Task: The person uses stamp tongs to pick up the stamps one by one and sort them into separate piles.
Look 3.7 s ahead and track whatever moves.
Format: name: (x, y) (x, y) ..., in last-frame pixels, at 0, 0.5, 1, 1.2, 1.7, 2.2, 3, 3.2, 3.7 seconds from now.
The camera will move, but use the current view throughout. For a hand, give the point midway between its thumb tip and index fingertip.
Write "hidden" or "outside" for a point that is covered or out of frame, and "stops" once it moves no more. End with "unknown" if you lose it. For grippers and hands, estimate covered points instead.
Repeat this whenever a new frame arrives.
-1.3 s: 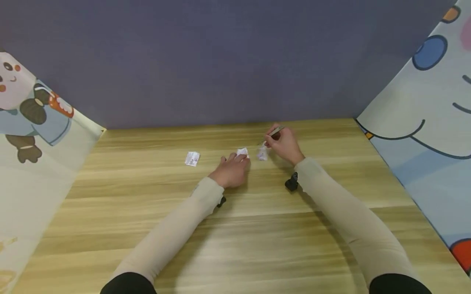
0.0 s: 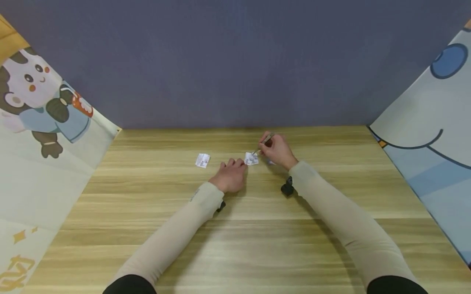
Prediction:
metal stamp tongs: (264, 141) (258, 135) (221, 138) (217, 140) (230, 134) (268, 132) (256, 132) (244, 133) (223, 138)
small white printed stamp: (251, 158) (239, 153) (207, 156) (204, 157) (204, 153) (204, 153) (204, 153) (204, 153) hidden
small white printed stamp: hidden (252, 153) (252, 153) (252, 153) (252, 153) (252, 153) (239, 151) (226, 151) (206, 154)
left hand: (248, 173) (238, 168) (208, 164) (208, 167) (207, 166) (246, 164) (234, 162) (219, 160) (206, 161)
right hand: (261, 145) (253, 139) (218, 142) (213, 143) (227, 135) (264, 136) (251, 135) (241, 136) (218, 140)

